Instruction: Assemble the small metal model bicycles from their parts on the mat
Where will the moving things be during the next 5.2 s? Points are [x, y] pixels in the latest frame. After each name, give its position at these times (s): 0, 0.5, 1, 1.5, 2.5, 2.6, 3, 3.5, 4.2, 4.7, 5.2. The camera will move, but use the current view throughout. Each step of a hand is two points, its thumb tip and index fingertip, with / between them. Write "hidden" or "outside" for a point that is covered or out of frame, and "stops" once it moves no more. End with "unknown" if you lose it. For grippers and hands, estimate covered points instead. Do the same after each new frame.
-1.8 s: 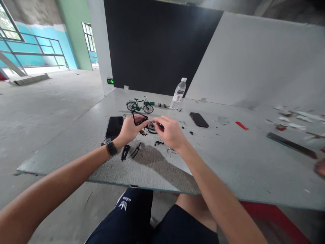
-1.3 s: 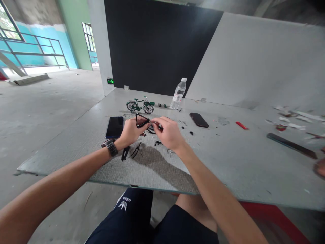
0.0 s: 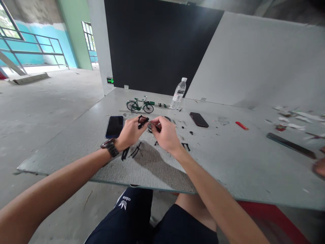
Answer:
black model bicycle frame: [143, 122] [142, 122] [143, 122] [140, 124] [143, 128] stops
small black-handled screwdriver: [157, 128] [158, 126] [156, 120] [146, 109] [149, 114] stops
left hand: [148, 123]/[149, 122] [147, 122]/[147, 124] [151, 122]/[151, 126] [146, 118]/[148, 123] [149, 124]/[150, 130] [149, 124]/[150, 129] [149, 123]/[150, 127] stops
right hand: [152, 125]/[152, 125] [154, 124]/[151, 121] [151, 119]/[149, 117] [141, 105]/[140, 106] [143, 112]/[145, 109] [144, 111]/[144, 109] [147, 110]/[145, 108] [148, 109]/[145, 106] [143, 113]/[150, 111] [148, 108]/[145, 109] [145, 111]/[147, 110]

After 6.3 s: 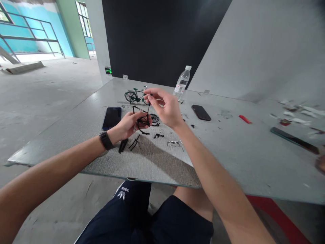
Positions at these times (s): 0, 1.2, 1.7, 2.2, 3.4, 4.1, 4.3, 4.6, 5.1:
black model bicycle frame: [141, 119] [141, 119] [142, 119] [142, 118] [133, 107] [136, 109] [136, 109] [136, 110] [138, 112]
small black-handled screwdriver: [149, 104] [150, 102] [149, 103] [150, 102] [149, 111] [147, 112] [147, 112] [148, 112] [153, 110]
left hand: [147, 113]/[149, 118] [146, 113]/[149, 117] [148, 112]/[149, 119] [149, 114]/[150, 118] [137, 107]/[140, 106] [138, 108]/[142, 105] [138, 109]/[142, 107] [141, 111]/[142, 110] [147, 114]/[145, 117]
right hand: [148, 97]/[143, 94] [151, 96]/[143, 92] [146, 99]/[143, 96] [150, 95]/[145, 96] [146, 112]/[145, 113] [148, 109]/[149, 117] [147, 109]/[147, 119] [146, 112]/[148, 121] [151, 108]/[153, 110]

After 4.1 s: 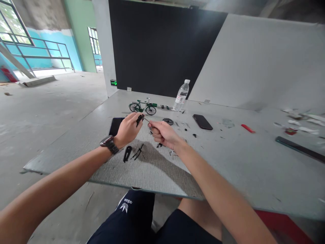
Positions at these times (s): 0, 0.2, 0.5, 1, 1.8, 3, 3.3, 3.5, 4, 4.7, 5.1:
black model bicycle frame: [140, 120] [140, 119] [139, 120] [141, 123] [143, 126] [144, 128] [144, 127] stops
small black-handled screwdriver: [149, 123] [149, 122] [151, 122] [155, 121] [155, 119] [154, 118] [156, 118] [157, 117] [157, 124] stops
left hand: [141, 119]/[145, 116] [142, 120]/[145, 117] [144, 122]/[145, 121] [149, 125]/[148, 127] [153, 125]/[151, 129] [150, 124]/[153, 127] [151, 123]/[153, 127] [149, 124]/[153, 127] [149, 126]/[152, 128] [146, 124]/[149, 126] [152, 129]/[153, 128]
right hand: [150, 120]/[151, 127] [149, 119]/[149, 129] [148, 122]/[151, 131] [154, 119]/[156, 121] [152, 118]/[148, 113] [154, 116]/[150, 111] [158, 114]/[153, 111] [159, 114]/[155, 112] [150, 123]/[152, 127] stops

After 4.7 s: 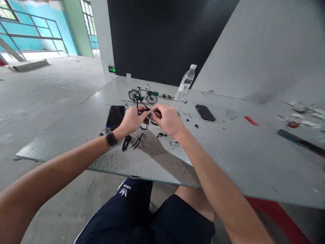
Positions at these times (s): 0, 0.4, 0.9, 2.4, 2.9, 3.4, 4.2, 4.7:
small black-handled screwdriver: [157, 113] [159, 114] [158, 115] [162, 123] stops
left hand: [147, 113]/[151, 115] [153, 118]/[155, 117] [149, 117]/[152, 116] [151, 113]/[150, 113] stops
right hand: [152, 113]/[153, 116] [152, 114]/[154, 117] [151, 115]/[153, 117] [158, 129]/[159, 130] [158, 128]/[158, 130] [159, 126]/[158, 129] [159, 128]/[158, 130] [158, 128]/[161, 131]

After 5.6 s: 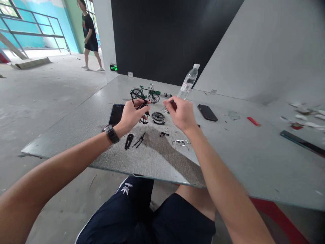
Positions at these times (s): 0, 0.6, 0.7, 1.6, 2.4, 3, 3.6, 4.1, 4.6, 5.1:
small black-handled screwdriver: [172, 103] [155, 120] [154, 120] hidden hidden hidden hidden hidden hidden hidden
right hand: [163, 101]/[164, 107] [156, 121]/[154, 124] [157, 121]/[152, 123] [148, 126]/[149, 127] [154, 120]/[152, 123] [155, 124]/[149, 126] [154, 124]/[149, 125] [154, 124]/[149, 126] [153, 124]/[150, 128] [153, 124]/[151, 129]

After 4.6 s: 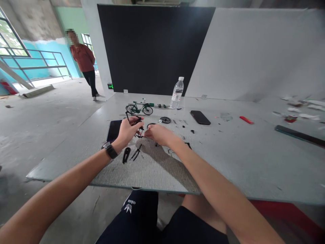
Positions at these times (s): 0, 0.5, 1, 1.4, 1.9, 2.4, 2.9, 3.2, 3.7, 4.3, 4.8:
right hand: [148, 135]/[146, 139] [148, 135]/[147, 140] [147, 135]/[144, 138] [148, 127]/[144, 130] [148, 121]/[144, 122] [149, 120]/[145, 121] [149, 120]/[145, 122] [149, 121]/[145, 122] [151, 117]/[147, 118] [148, 121]/[142, 120] [146, 121]/[142, 121]

